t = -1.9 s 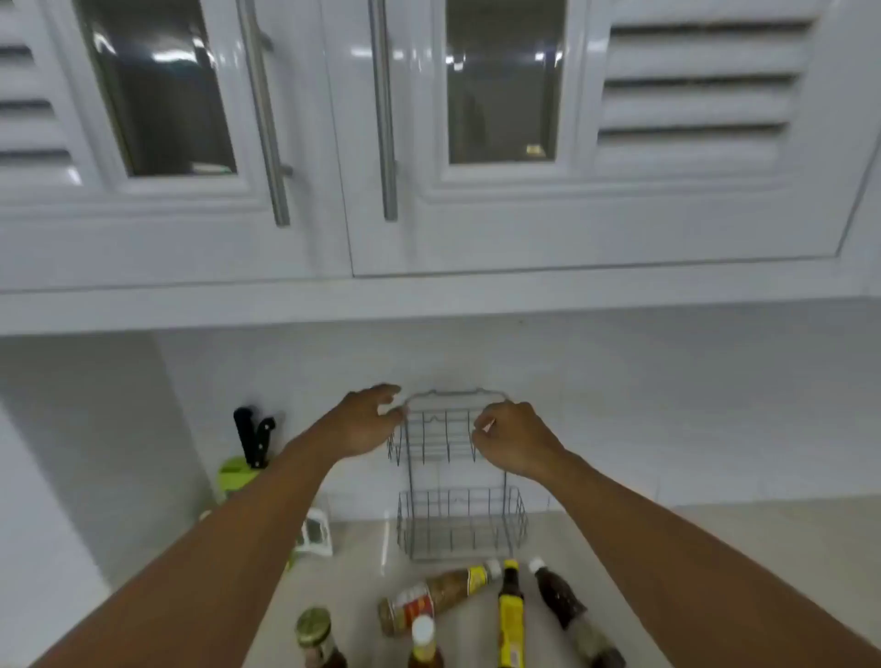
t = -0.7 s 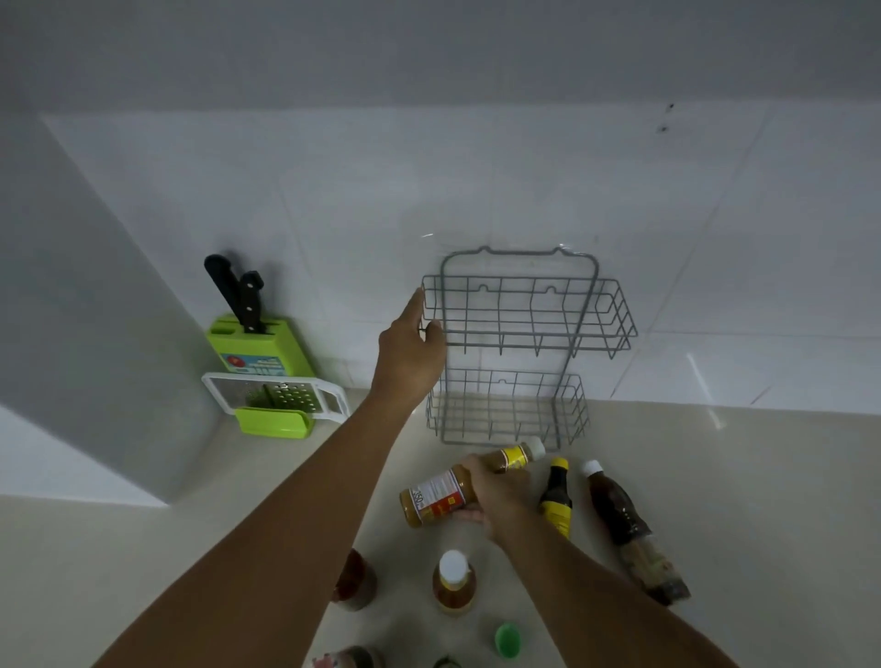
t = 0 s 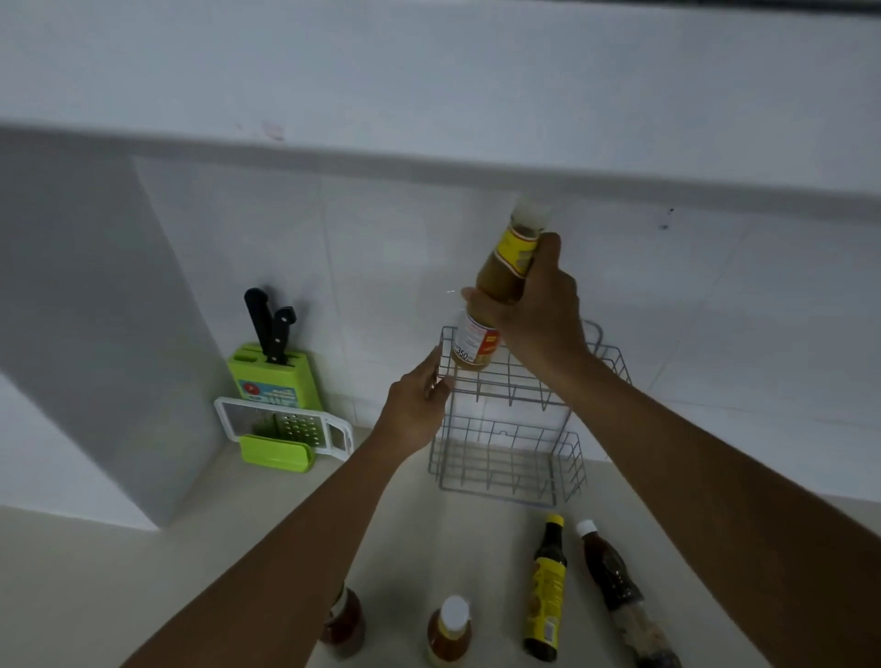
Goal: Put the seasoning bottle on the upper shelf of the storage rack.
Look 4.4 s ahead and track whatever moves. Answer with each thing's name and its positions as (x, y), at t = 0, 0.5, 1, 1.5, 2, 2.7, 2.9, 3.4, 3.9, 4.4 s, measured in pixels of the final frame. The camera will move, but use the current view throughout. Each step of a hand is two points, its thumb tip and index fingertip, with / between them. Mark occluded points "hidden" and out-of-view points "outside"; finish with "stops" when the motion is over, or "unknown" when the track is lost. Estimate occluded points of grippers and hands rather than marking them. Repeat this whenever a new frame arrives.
tall tan sauce bottle with red label: (496, 292) (462, 316) stops
Maggi bottle with yellow cap and label: (546, 590) (546, 590) (546, 590) (546, 590) (546, 590) (553, 588) (584, 559) (572, 310) (533, 338) (539, 348)
dark brown bottle with white cap: (624, 598) (624, 598) (624, 598) (624, 598) (624, 598) (633, 596) (660, 553) (643, 315) (583, 342) (582, 344)
left hand: (449, 378)/(440, 343) (452, 375)/(444, 343) (456, 378)/(447, 347) (470, 430)/(454, 412) (584, 533)/(567, 507) (565, 597)/(551, 591) (602, 568)/(596, 565) (607, 346)/(566, 283) (568, 376)/(534, 306) (557, 310)/(541, 274)
right hand: (461, 293)/(513, 261) (426, 308)/(485, 272) (431, 340)/(460, 307) (456, 356)/(487, 312) (629, 505)/(625, 489) (620, 603)/(630, 604) (652, 566)/(655, 545) (621, 346)/(637, 309) (578, 373)/(585, 333) (576, 361)/(583, 329)

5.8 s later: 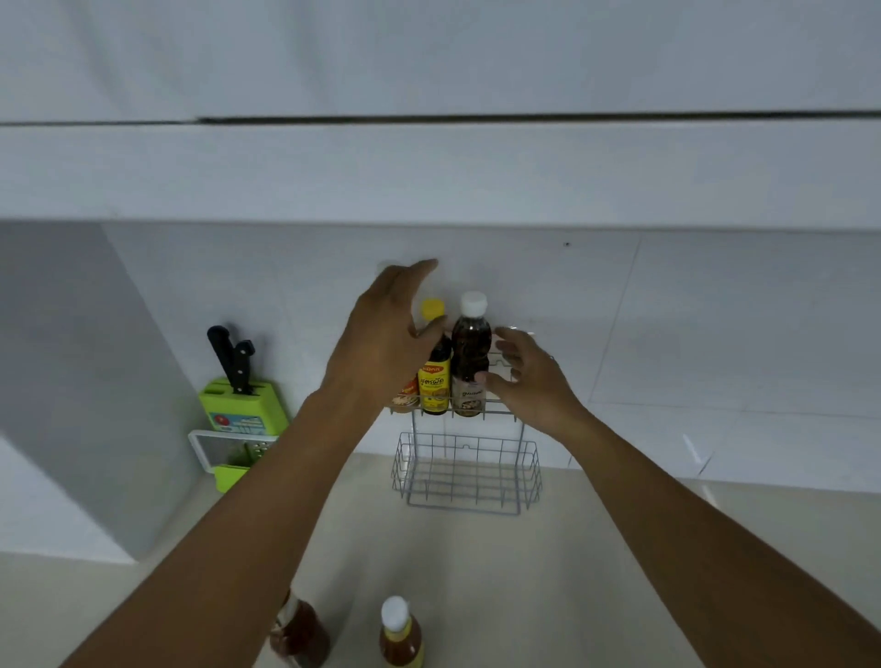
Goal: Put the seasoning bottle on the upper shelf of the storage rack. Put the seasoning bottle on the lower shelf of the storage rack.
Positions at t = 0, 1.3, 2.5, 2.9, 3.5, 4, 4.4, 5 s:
red sauce bottle with gold cap: (296, 629) (266, 588) (339, 500) (381, 453) (400, 449) (403, 449) (404, 455) (389, 453)
left hand: (437, 319)/(429, 265) (295, 624)/(306, 588) (356, 536)/(352, 503) (385, 501)/(365, 428) (381, 499)/(378, 462) (382, 521)/(387, 468) (382, 519)/(387, 469) (357, 581)/(378, 540)
right hand: (483, 377)/(495, 336) (267, 560)/(277, 516) (374, 425)/(388, 438) (366, 462)/(381, 435) (398, 463)/(405, 440) (394, 452)/(408, 421) (397, 456)/(413, 430) (372, 522)/(374, 518)

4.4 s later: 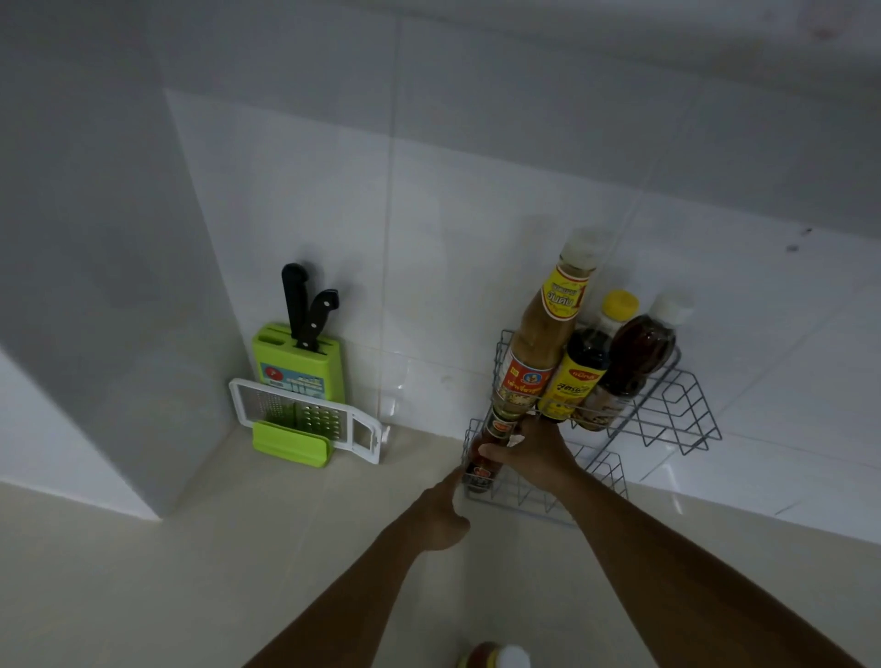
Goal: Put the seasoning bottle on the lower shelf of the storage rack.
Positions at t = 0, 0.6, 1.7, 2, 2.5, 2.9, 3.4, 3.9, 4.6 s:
orange chili sauce bottle with white cap: (491, 657) (491, 657) (481, 573) (489, 560) (534, 544) (546, 513) (538, 462) (524, 462) (522, 464)
left hand: (462, 524)/(462, 462) (445, 601)/(462, 551) outside/(508, 619) (512, 663)/(520, 595) (551, 607)/(546, 520) (550, 593)/(530, 475) (476, 501)/(469, 469) (470, 508)/(473, 468) (483, 543)/(495, 502)
right hand: (484, 454)/(498, 424) (492, 550)/(484, 540) (570, 526)/(588, 558) (573, 521)/(598, 542) (616, 499)/(637, 557) (561, 537)/(567, 506) (538, 475)/(543, 447) (524, 456)/(535, 442) (575, 537)/(562, 506)

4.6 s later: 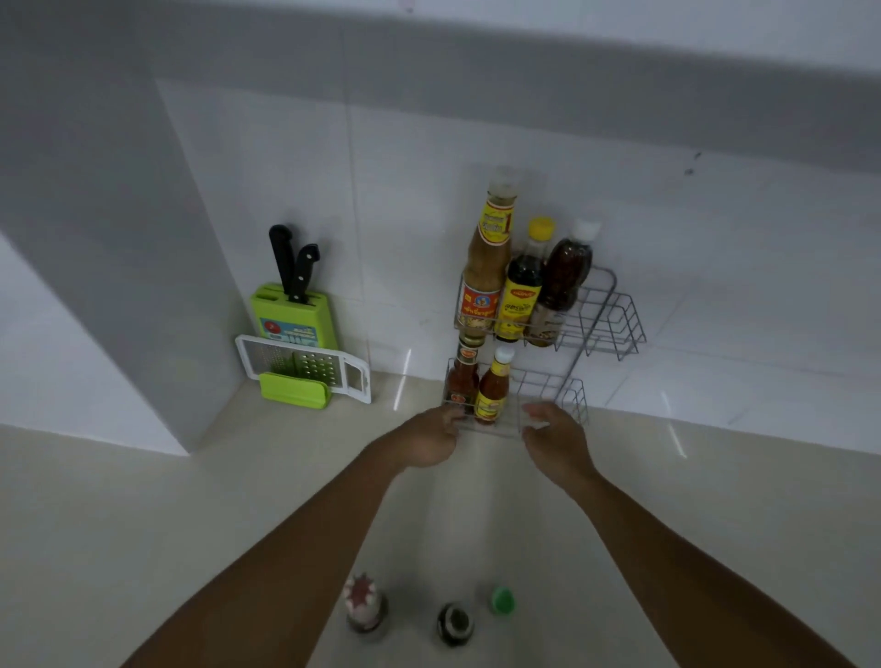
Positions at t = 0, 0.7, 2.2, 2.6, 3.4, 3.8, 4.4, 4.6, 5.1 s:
small dark bottle with green label: (454, 625) (453, 632) (561, 590) (599, 558) (554, 400) (533, 389) (519, 403) stops
green bottle cap: (502, 601) (521, 653) (624, 521) (633, 536) (584, 392) (547, 376) (527, 386) stops
left hand: (452, 442)/(465, 415) outside/(461, 622) (628, 607)/(622, 566) (636, 588)/(606, 521) (483, 428)/(467, 388) (457, 418)/(462, 390) (437, 419)/(450, 390) (424, 425)/(426, 398) (314, 552)/(345, 502)
right hand: (533, 438)/(523, 416) outside/(508, 649) (617, 531)/(640, 547) (635, 494)/(675, 564) (557, 413)/(570, 391) (539, 398)/(537, 378) (523, 412)/(527, 388) (518, 431)/(538, 390) (494, 510)/(485, 480)

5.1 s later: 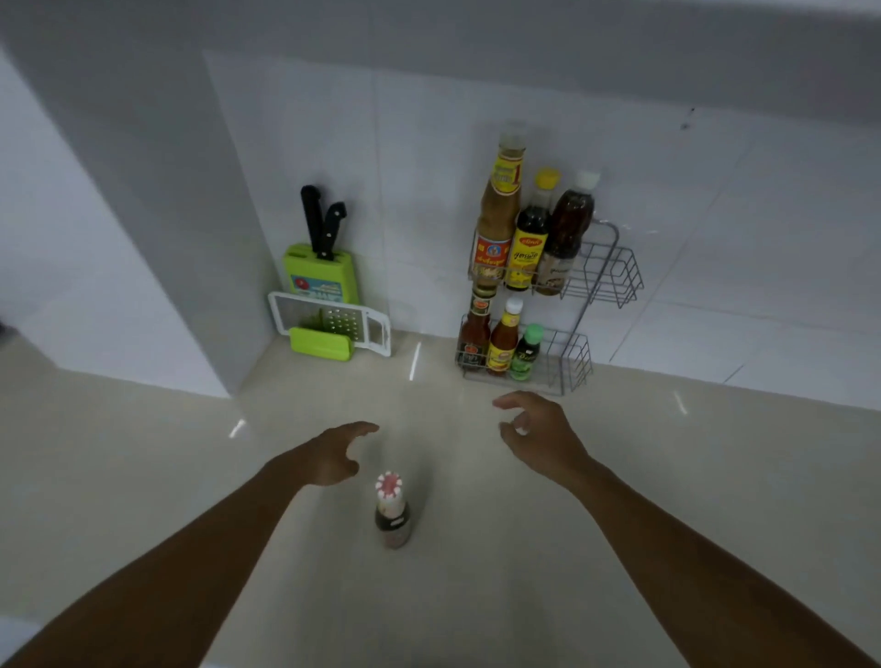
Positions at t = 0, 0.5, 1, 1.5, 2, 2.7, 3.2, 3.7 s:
dark sauce bottle with red-and-white cap: (392, 512) (387, 514) (410, 476) (462, 447) (541, 408) (583, 325) (556, 338) (555, 340)
left hand: (345, 468)/(371, 431) (405, 549)/(403, 509) (422, 509)/(432, 491) (482, 480)/(486, 457) (548, 448)/(535, 410) (475, 373)/(471, 346) (471, 357)/(468, 326) (467, 366)/(455, 335)
right hand: (502, 429)/(494, 404) (383, 503)/(382, 478) (457, 401)/(485, 430) (529, 358)/(555, 412) (572, 354)/(584, 382) (579, 329)/(586, 328) (558, 340)/(561, 334) (552, 359)/(562, 338)

